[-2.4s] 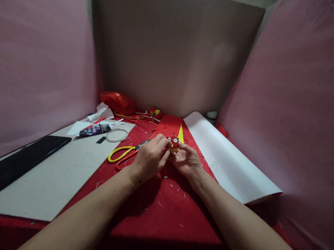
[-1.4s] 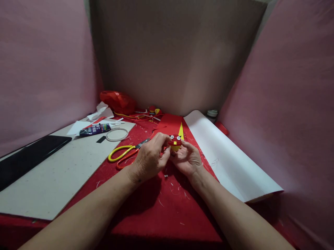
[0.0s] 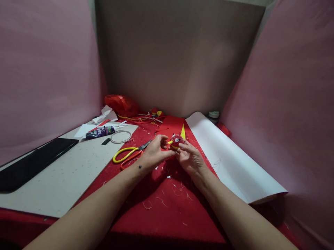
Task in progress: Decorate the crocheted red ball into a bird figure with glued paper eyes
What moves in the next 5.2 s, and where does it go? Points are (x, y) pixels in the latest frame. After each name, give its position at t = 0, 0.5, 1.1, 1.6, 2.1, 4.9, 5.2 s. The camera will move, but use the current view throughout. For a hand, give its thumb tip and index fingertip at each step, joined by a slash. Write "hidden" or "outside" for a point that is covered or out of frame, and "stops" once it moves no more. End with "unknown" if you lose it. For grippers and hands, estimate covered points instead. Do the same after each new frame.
red bird figure with paper eyes: (176, 142) (173, 144) (172, 142) (175, 142) (177, 143) (149, 104) (154, 110)
left hand: (175, 151)/(170, 141) (176, 151)/(173, 143) (175, 148)/(172, 140) (180, 150)/(175, 143) (176, 152)/(172, 143) (184, 182)/(181, 177) (148, 134)/(148, 130)
right hand: (179, 145)/(180, 137) (176, 147)/(179, 139) (180, 144)/(183, 133) (172, 152)/(179, 130) (173, 151)/(180, 130) (148, 108)/(149, 94) (152, 116)/(155, 99)

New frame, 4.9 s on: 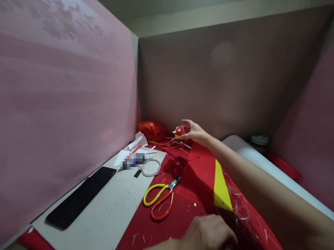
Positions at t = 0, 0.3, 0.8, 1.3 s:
red bird figure with paper eyes: (180, 132) (188, 145) (185, 180) (179, 191)
left hand: outside (191, 193)/(191, 187) (189, 196)/(184, 159) (182, 203)/(185, 166)
right hand: (179, 137)/(180, 121) (188, 154)/(188, 130) (185, 195)/(185, 148) (182, 206)/(182, 155)

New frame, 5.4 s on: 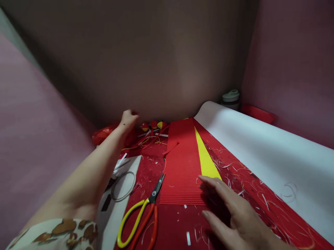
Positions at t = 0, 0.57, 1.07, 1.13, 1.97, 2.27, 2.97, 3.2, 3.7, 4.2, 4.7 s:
red and yellow handled scissors: (146, 212) (146, 212) (146, 212) (146, 212) (158, 210) (150, 240) hidden hidden hidden hidden hidden
red corrugated paper sheet: (182, 158) (182, 158) (182, 158) (182, 158) (182, 158) (191, 165) (202, 208) outside outside outside outside
left hand: (145, 116)/(144, 114) (163, 151)/(160, 150) (161, 177)/(159, 174) (160, 186)/(159, 181) (153, 222)/(153, 209) outside/(148, 239) unknown
right hand: (210, 209)/(198, 179) (214, 191)/(205, 177) (221, 186)/(221, 183) (223, 183)/(222, 181) (195, 189)/(205, 190) (217, 200)/(229, 208) outside unknown

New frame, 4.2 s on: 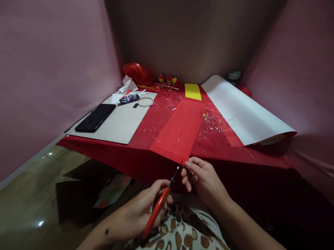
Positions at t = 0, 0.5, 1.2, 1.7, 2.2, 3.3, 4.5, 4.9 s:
red and yellow handled scissors: (163, 199) (167, 190) (167, 186) (166, 188) (166, 188) (162, 192) (161, 198) (160, 202)
red corrugated paper sheet: (181, 130) (181, 130) (182, 128) (180, 128) (179, 128) (176, 130) (176, 134) (177, 136)
left hand: (172, 213)/(177, 197) (173, 203)/(178, 181) (172, 197)/(175, 180) (168, 199)/(172, 193) (168, 196)/(172, 195) (169, 196)/(162, 203) (165, 199)/(164, 203) (159, 207)/(163, 202)
right hand: (184, 161)/(186, 168) (182, 161)/(184, 167) (182, 160)/(184, 166) (181, 159)/(183, 166) (181, 160)/(183, 167) (176, 162)/(179, 169) (178, 163)/(181, 169) (181, 161)/(182, 169)

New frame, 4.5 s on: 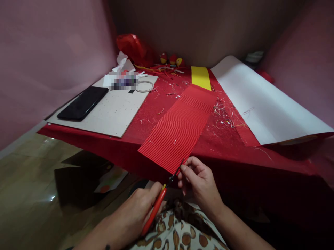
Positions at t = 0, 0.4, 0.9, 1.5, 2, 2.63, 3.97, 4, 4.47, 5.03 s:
red and yellow handled scissors: (159, 200) (159, 204) (162, 204) (159, 205) (161, 207) (159, 207) (166, 205) (166, 205) (165, 207) (165, 210)
red corrugated paper sheet: (181, 127) (181, 130) (178, 131) (180, 134) (175, 135) (177, 136) (179, 137) (179, 137) (180, 139) (178, 141)
left hand: (163, 201)/(163, 203) (157, 208)/(162, 202) (156, 209)/(164, 198) (160, 212)/(164, 201) (158, 210)/(162, 204) (157, 206)/(165, 199) (172, 202)/(176, 199) (171, 203)/(175, 200) (168, 194)/(171, 202) (177, 211)/(174, 205)
right hand: (181, 163)/(184, 169) (184, 161)/(185, 169) (183, 164)/(184, 172) (187, 159)/(187, 167) (186, 164)/(185, 171) (189, 161)/(185, 165) (193, 162)/(186, 167) (193, 162)/(186, 168) (195, 161)/(190, 168) (194, 164)/(188, 171)

